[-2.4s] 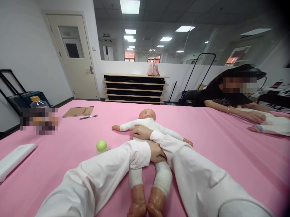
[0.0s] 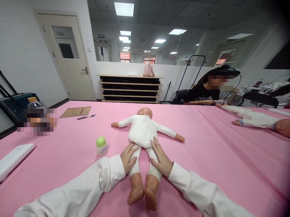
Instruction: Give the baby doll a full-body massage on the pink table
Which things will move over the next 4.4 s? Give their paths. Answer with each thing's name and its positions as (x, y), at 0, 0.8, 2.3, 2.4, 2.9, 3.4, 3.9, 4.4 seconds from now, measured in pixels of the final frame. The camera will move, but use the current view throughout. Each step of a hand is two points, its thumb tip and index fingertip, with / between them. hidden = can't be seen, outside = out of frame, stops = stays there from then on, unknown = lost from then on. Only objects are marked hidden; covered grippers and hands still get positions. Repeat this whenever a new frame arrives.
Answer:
left hand: (137, 157)/(139, 148) (138, 160)/(142, 154) (139, 166)/(145, 166) (139, 170)/(145, 170) (138, 168)/(145, 159) (139, 167)/(144, 167) (137, 166)/(144, 159) (139, 176)/(144, 178)
right hand: (151, 157)/(150, 141) (151, 159)/(145, 154) (152, 170)/(146, 168) (153, 174)/(145, 173) (154, 160)/(148, 158) (152, 173)/(144, 169) (153, 176)/(143, 164) (152, 183)/(145, 182)

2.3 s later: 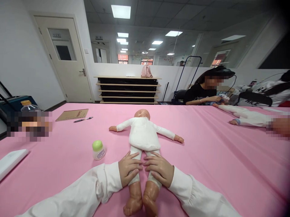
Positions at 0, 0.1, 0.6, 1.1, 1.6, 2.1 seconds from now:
left hand: (137, 170)/(143, 169) (138, 173)/(144, 174) (136, 172)/(143, 163) (137, 171)/(142, 171) (136, 169)/(142, 162) (138, 181)/(143, 182)
right hand: (151, 173)/(144, 172) (151, 178)/(144, 176) (152, 163)/(146, 161) (151, 177)/(143, 173) (151, 180)/(142, 167) (151, 188)/(144, 186)

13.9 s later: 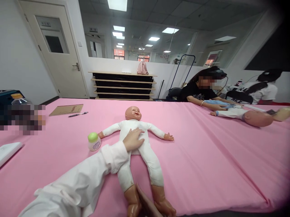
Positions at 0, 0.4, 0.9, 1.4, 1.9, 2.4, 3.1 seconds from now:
baby doll with white cloth body: (135, 140) (134, 138) (135, 134) stops
left hand: (144, 140)/(145, 133) (120, 139)/(120, 133) (129, 136)/(126, 127) stops
right hand: (147, 212)/(138, 196) (180, 186)/(167, 178) (141, 133)/(143, 127) (145, 133)/(143, 128) (146, 133)/(143, 128) (148, 131)/(146, 127) (148, 134)/(145, 130)

